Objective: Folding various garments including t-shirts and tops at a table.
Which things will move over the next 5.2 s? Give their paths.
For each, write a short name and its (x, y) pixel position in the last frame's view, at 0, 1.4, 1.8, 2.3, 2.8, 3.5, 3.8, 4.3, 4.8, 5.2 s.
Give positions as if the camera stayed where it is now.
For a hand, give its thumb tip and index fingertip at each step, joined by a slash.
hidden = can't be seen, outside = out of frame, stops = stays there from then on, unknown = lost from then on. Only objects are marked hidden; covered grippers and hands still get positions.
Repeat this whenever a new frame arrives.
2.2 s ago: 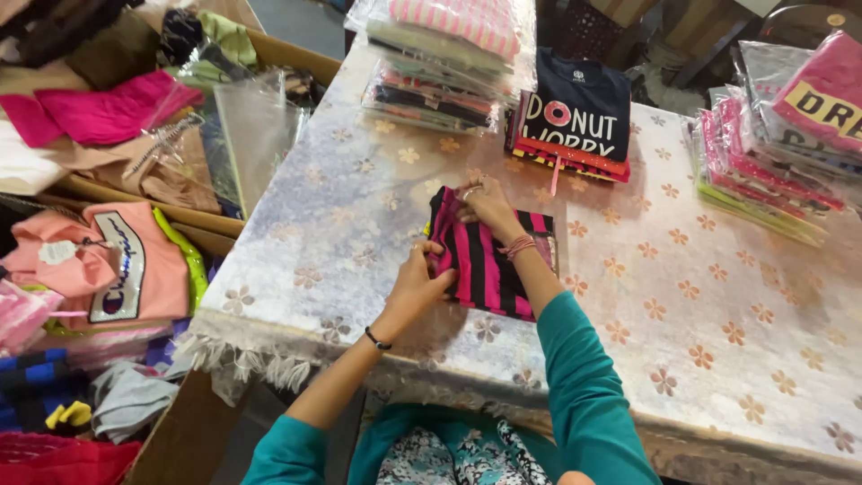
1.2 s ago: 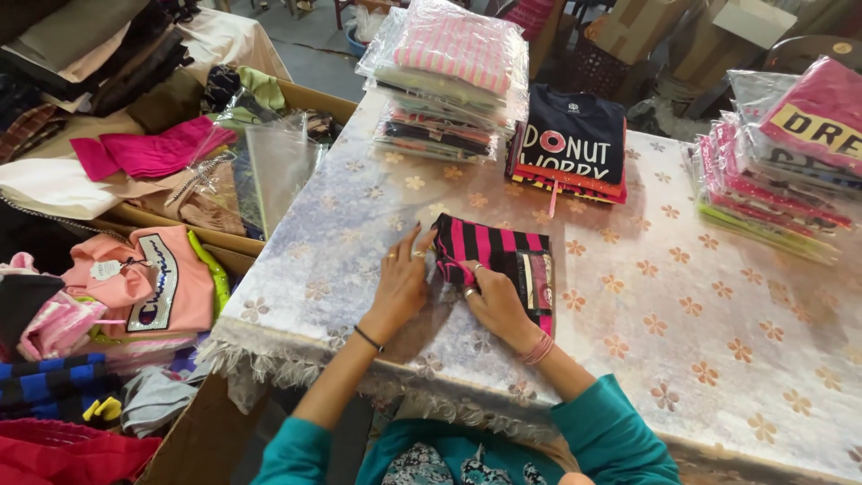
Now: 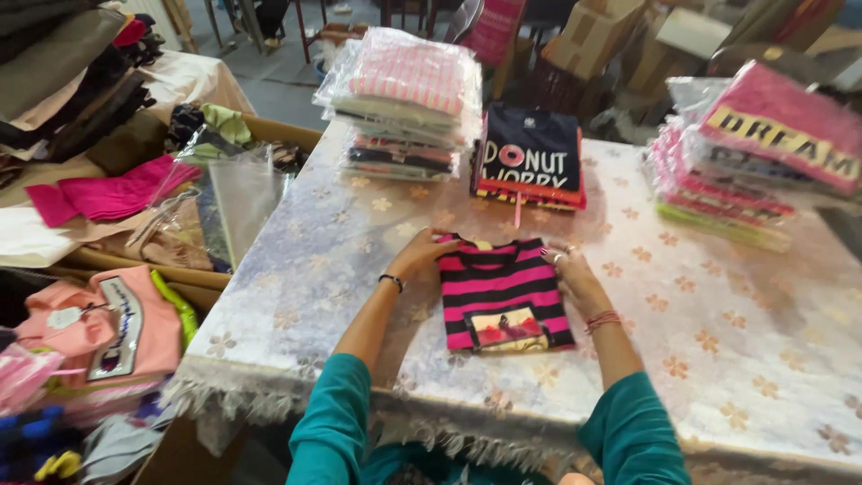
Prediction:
left hand: (456, 237)/(458, 241) (470, 287)/(481, 248) (468, 289)/(479, 250) (459, 301)/(485, 260) (462, 296)/(485, 258) (466, 271)/(468, 232) (448, 250)/(434, 227) (448, 231)/(445, 226) (469, 277)/(463, 255) (471, 288)/(475, 253)
right hand: (545, 254)/(542, 243) (534, 288)/(535, 256) (532, 287)/(533, 257) (532, 286)/(535, 258) (532, 284)/(534, 254) (533, 278)/(543, 247) (535, 278)/(544, 247) (534, 280)/(541, 251) (537, 280)/(545, 251) (544, 286)/(542, 254)

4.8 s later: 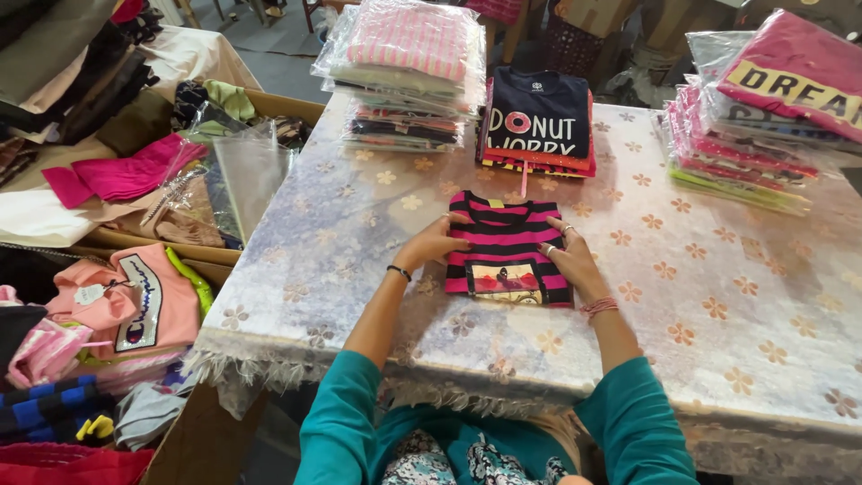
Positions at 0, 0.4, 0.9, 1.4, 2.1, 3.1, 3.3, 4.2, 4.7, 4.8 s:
pink and black striped t-shirt: (506, 251) (514, 246) (560, 106) (546, 79) (530, 82) (522, 92) stops
peach Champion t-shirt: (125, 298) (125, 298) (125, 298) (125, 298) (125, 298) (125, 298) (125, 298) (140, 260) (435, 235) (450, 236)
left hand: (470, 246)/(464, 225) (471, 257)/(475, 222) (503, 210)/(516, 154) (508, 127)/(486, 103) (488, 142)/(490, 132) (464, 184)/(456, 171) (347, 196)/(348, 193) (269, 205)/(259, 195) (560, 254)/(566, 217) (541, 259)/(551, 215)
right hand: (539, 247)/(546, 217) (546, 252)/(543, 221) (592, 218)/(604, 177) (578, 128)/(593, 106) (582, 151)/(593, 130) (575, 207)/(576, 202) (572, 217)/(574, 212) (575, 219)/(584, 213) (530, 245)/(526, 221) (533, 211)/(530, 213)

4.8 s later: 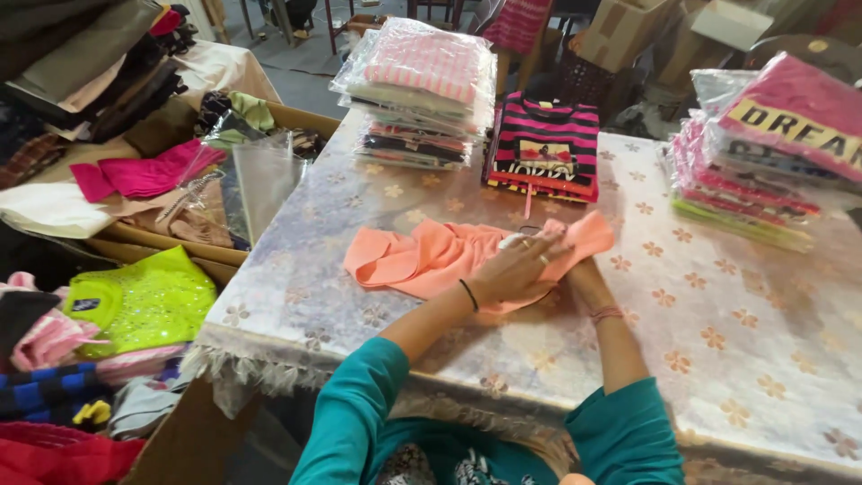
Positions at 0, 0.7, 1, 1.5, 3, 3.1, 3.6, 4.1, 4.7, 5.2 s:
peach Champion t-shirt: (465, 259) (537, 257) (526, 227) (485, 267) (512, 261) stops
left hand: (554, 288)/(566, 246) (469, 236)/(467, 227) (437, 178)/(432, 173) (364, 164)/(382, 170) (477, 221)/(466, 199) (475, 220)/(459, 196) (447, 244)/(439, 224) (380, 304)/(387, 290) (391, 232)/(394, 231) (380, 261)/(378, 234)
right hand: (548, 239)/(545, 240) (643, 236)/(647, 231) (689, 240)/(682, 227) (705, 229)/(677, 230) (576, 243)/(603, 210) (569, 254)/(581, 225) (581, 315)/(584, 285) (660, 410)/(648, 373) (666, 297)/(657, 290) (680, 344)/(675, 328)

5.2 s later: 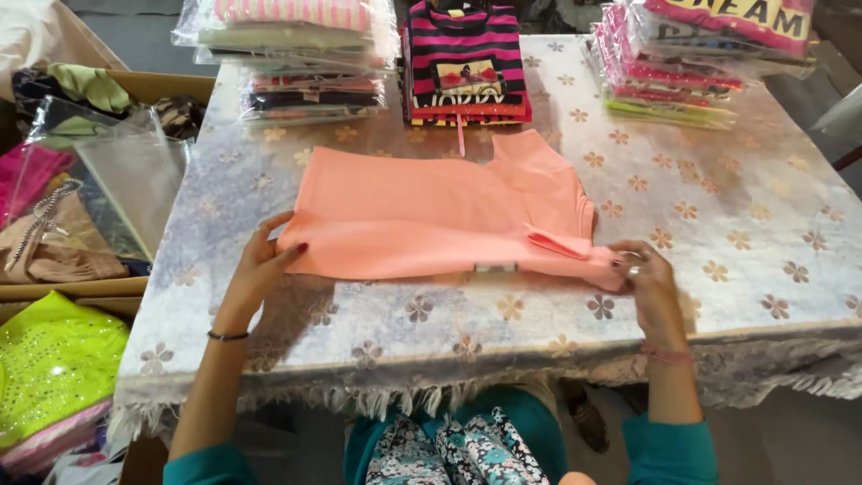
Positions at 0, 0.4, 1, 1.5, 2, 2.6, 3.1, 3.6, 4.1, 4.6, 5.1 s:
peach Champion t-shirt: (447, 218) (448, 230) (458, 231) (459, 226) (456, 234) (454, 244) (457, 250) (452, 250) (461, 251) stops
left hand: (302, 246)/(293, 213) (294, 282)/(275, 250) (351, 264)/(344, 227) (352, 150)/(347, 119) (323, 159)/(327, 154) (430, 212)/(410, 170) (343, 193)/(305, 180) (340, 201)/(316, 213) (342, 202)/(314, 217) (342, 213)/(312, 216) (338, 212)/(313, 218)
right hand: (622, 262)/(616, 247) (583, 309)/(599, 262) (583, 217)/(589, 211) (538, 150)/(557, 117) (595, 178)/(596, 166) (532, 213)/(543, 178) (555, 202)/(568, 177) (554, 206)/(567, 179) (555, 207)/(570, 179) (554, 209)/(570, 180) (557, 206)/(574, 173)

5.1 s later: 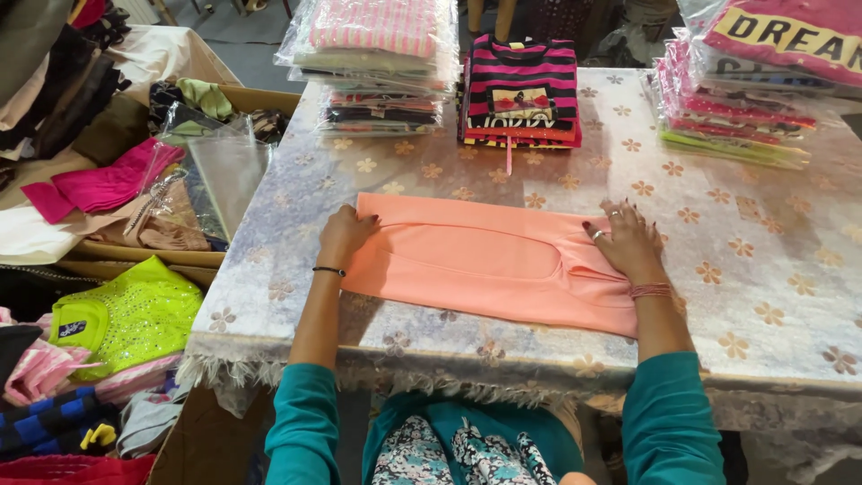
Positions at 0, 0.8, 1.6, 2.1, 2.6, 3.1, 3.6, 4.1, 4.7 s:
peach Champion t-shirt: (488, 261) (528, 264) (562, 259) (556, 260) (553, 264) (553, 258) (543, 264) (553, 267) (512, 237)
left hand: (377, 218)/(355, 222) (479, 181)/(478, 165) (597, 298)/(614, 254) (628, 298)/(633, 275) (575, 259)/(577, 235) (542, 254)/(512, 207) (599, 330)/(602, 293) (591, 323)/(587, 311) (450, 184)/(457, 168)
right hand: (586, 227)/(606, 198) (657, 187)/(650, 185) (604, 214)/(601, 214) (603, 213)/(607, 211) (582, 213)/(598, 191) (569, 230)/(587, 202) (596, 227)/(616, 214) (638, 230)/(629, 217) (603, 175)/(590, 177)

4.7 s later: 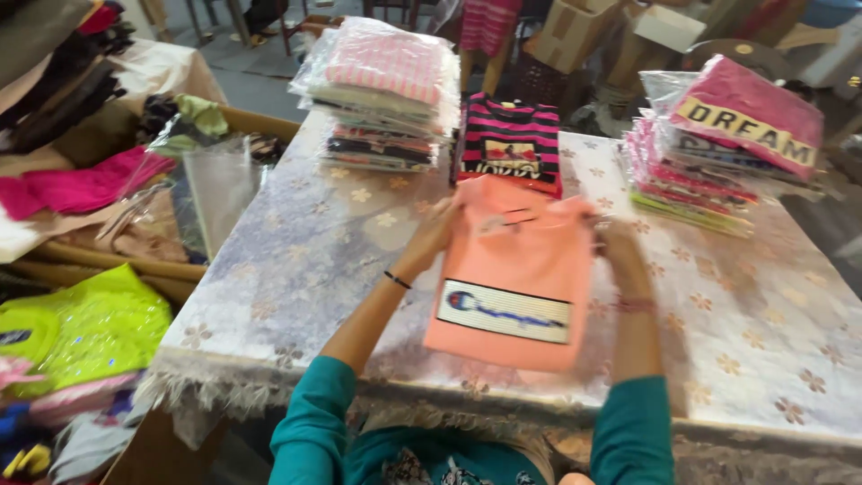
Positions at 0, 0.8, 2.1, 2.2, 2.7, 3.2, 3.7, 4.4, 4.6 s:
peach Champion t-shirt: (512, 273) (490, 287) (481, 291) (481, 290) (480, 288) (485, 277) (531, 195) (511, 126) (516, 131)
left hand: (456, 217)/(464, 204) (437, 237)/(433, 232) (445, 274)/(443, 239) (444, 272)/(442, 235) (444, 272)/(442, 239) (449, 268)/(451, 229) (481, 202)/(495, 157) (482, 139)/(473, 112) (472, 156)/(475, 133)
right hand: (600, 222)/(587, 223) (537, 254)/(548, 246) (521, 282)/(526, 251) (521, 280)/(525, 249) (518, 278)/(525, 248) (526, 274)/(529, 238) (575, 225)/(587, 177) (558, 160)/(567, 140) (561, 170)/(569, 149)

